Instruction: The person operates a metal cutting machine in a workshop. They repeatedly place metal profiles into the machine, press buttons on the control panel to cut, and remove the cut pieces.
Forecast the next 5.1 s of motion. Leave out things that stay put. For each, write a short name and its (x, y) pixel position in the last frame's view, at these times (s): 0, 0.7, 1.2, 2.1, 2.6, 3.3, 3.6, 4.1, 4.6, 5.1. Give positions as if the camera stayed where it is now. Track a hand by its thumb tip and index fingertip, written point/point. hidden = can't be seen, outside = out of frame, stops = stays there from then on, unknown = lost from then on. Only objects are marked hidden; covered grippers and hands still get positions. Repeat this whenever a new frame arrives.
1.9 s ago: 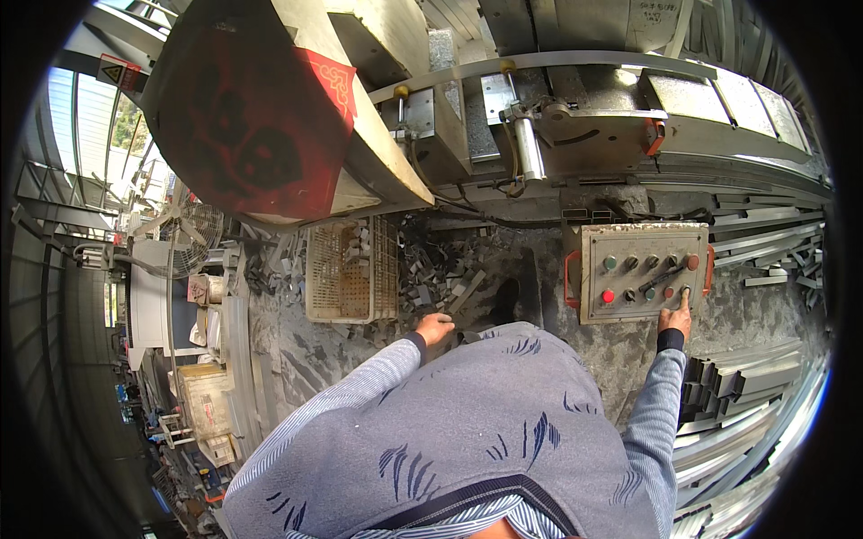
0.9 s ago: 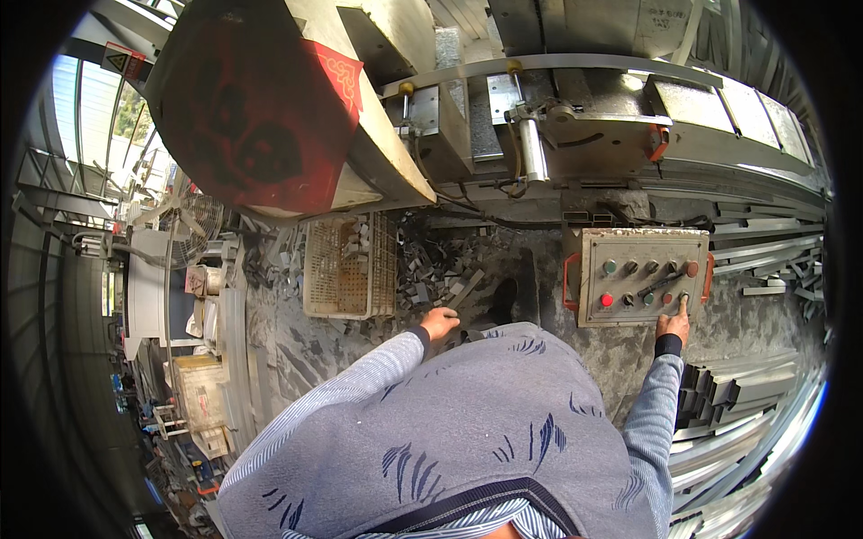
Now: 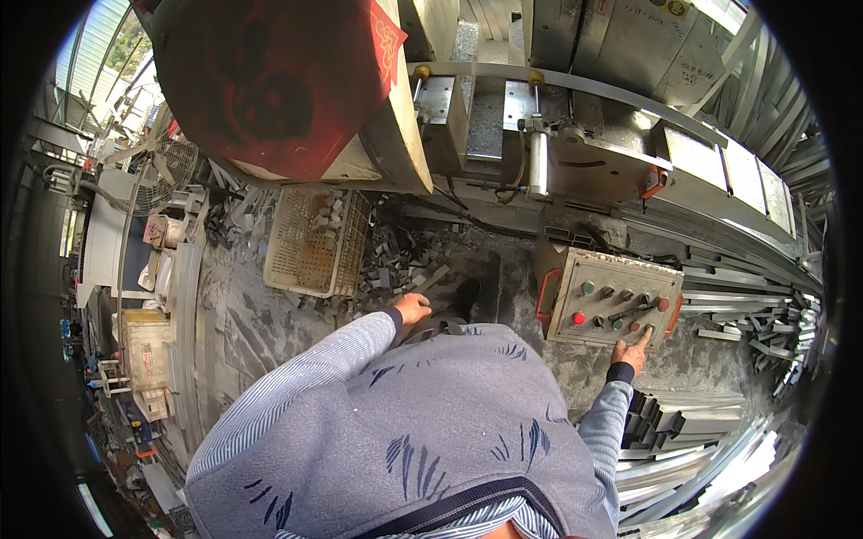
long aluminium profile: (560, 80) (560, 80) (560, 80) (560, 80) (536, 87) (524, 84) (522, 84) (519, 80) (520, 79) (532, 75)
left hand: (431, 312)/(428, 304) (432, 313)/(430, 304) (485, 233)/(487, 224) (500, 75)/(499, 72) (489, 76)/(490, 73) (478, 77)/(481, 74) (478, 78)/(480, 73) (479, 80)/(480, 73) (480, 70)/(475, 67) (475, 81)/(473, 56)
right hand: (624, 345)/(652, 328) (597, 321)/(598, 327) (603, 320)/(599, 325) (608, 334)/(606, 335) (610, 335)/(607, 336) (609, 333)/(607, 336) (609, 335)/(607, 336) (613, 335)/(608, 336) (613, 338)/(610, 338) (625, 345)/(616, 346)

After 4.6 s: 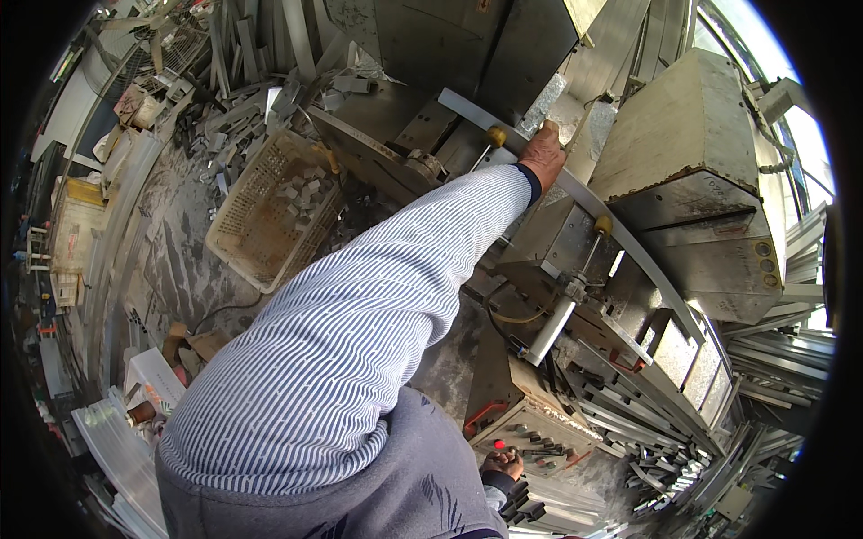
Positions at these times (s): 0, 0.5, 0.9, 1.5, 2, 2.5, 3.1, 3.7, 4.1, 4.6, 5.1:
long aluminium profile: (585, 198) (612, 229) stops
left hand: (554, 160)/(550, 150) (541, 172)/(558, 144) (504, 288)/(517, 265) (316, 377)/(309, 371) (383, 373)/(382, 361) (353, 371)/(350, 358) stops
right hand: (518, 452)/(516, 452) (525, 462)/(518, 461) (531, 459)/(542, 456) (536, 453)/(556, 450) (536, 452)/(557, 448) (538, 456)/(558, 448) (532, 455)/(555, 451) stops

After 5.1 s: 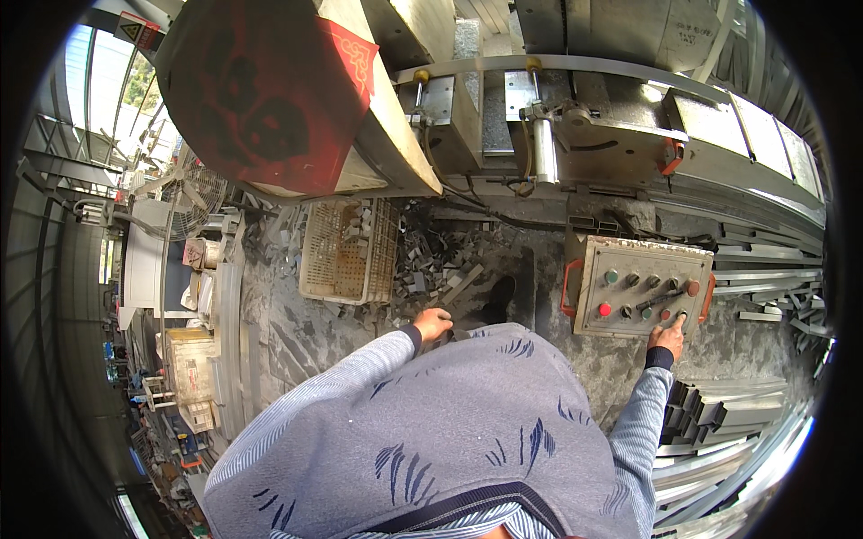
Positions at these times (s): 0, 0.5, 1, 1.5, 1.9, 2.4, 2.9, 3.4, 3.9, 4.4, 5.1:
long aluminium profile: (539, 62) (539, 62) (539, 62) (539, 62) (539, 62) (539, 62) (549, 68) (529, 70) (519, 70) stops
left hand: (451, 324)/(447, 316) (450, 325)/(446, 316) (455, 325)/(452, 317) (462, 324)/(459, 318) (480, 285)/(480, 277) (494, 98)/(495, 82) (499, 70)/(500, 64) (489, 71)/(491, 68) (480, 72)/(481, 68) stops
right hand: (662, 330)/(685, 314) (664, 329)/(686, 314) (647, 330)/(669, 325) (634, 305)/(629, 311) (635, 305)/(631, 311) (639, 312)/(636, 319) (643, 324)/(641, 326) stops

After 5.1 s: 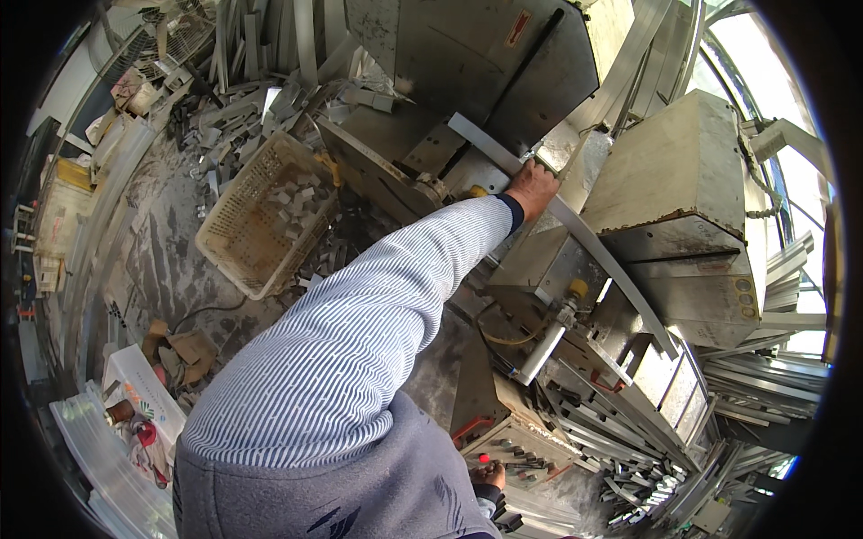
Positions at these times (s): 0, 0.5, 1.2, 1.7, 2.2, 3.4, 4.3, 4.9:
long aluminium profile: (570, 220) (570, 220) (574, 222) (589, 222) stops
left hand: (543, 192)/(546, 188) (543, 193)/(547, 189) (546, 189)/(551, 177) (540, 206)/(553, 181) (410, 371)/(414, 362) (324, 372)/(320, 361) (334, 374)/(331, 361) (346, 377)/(345, 367)
right hand: (499, 462)/(497, 464) (502, 461)/(497, 461) (502, 464)/(500, 464) (502, 473)/(497, 475) (510, 468)/(521, 467) (515, 469)/(531, 466) stops

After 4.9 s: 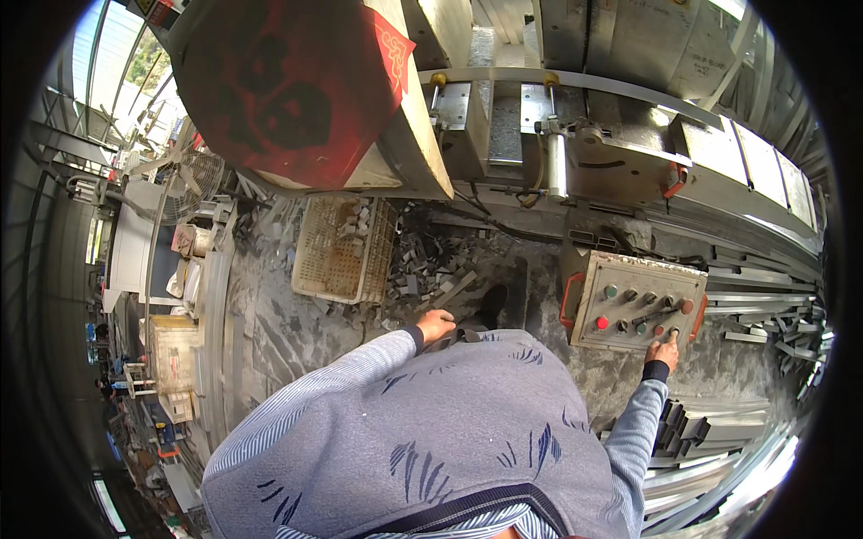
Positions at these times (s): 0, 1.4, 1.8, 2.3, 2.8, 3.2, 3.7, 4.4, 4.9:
left hand: (452, 325)/(450, 320) (452, 325)/(448, 320) (455, 323)/(452, 318) (454, 322)/(452, 315) (450, 326)/(447, 319) (451, 330)/(448, 323) (451, 332)/(448, 326) (514, 134)/(514, 121) (520, 83)/(522, 76)
right hand: (659, 345)/(676, 330) (656, 345)/(676, 330) (656, 346)/(676, 331) (657, 345)/(676, 331) (649, 344)/(673, 332) (628, 327)/(627, 335) (629, 321)/(623, 329) (631, 327)/(629, 332) (634, 338)/(632, 340)

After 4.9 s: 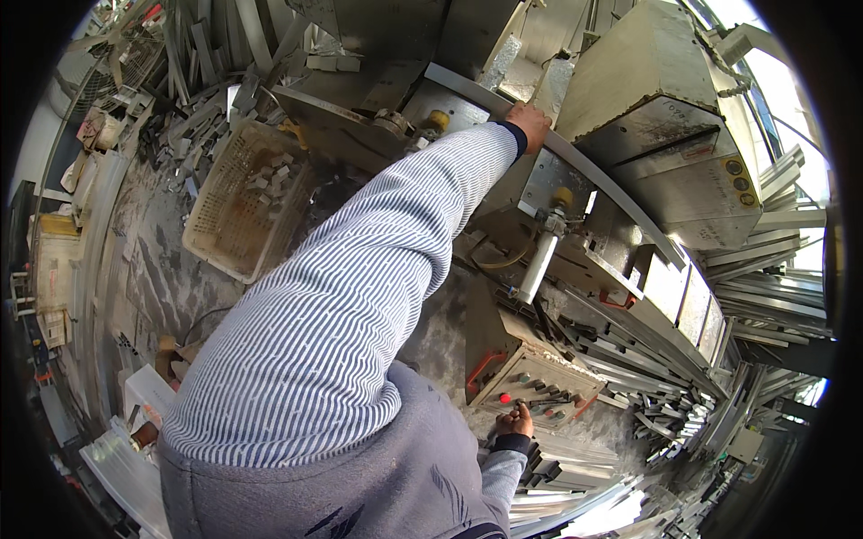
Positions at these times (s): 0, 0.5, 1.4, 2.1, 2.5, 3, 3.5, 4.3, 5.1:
long aluminium profile: (562, 146) (551, 140) (536, 131) (537, 131) (537, 131) (537, 132) (541, 135) (564, 147) (564, 147)
left hand: (535, 134)/(540, 127) (522, 132)/(528, 122) (507, 124)/(514, 115) (512, 125)/(516, 116) (512, 127)/(516, 119) (512, 130)/(517, 119) (517, 125)/(520, 116) (501, 154)/(505, 127) (319, 343)/(315, 333)
right hand: (522, 403)/(520, 405) (523, 407)/(520, 409) (525, 405)/(522, 405) (525, 405)/(523, 407) (525, 405)/(523, 405) (525, 404)/(522, 410) (527, 405)/(524, 406) (525, 417)/(522, 420) (533, 411)/(557, 407)

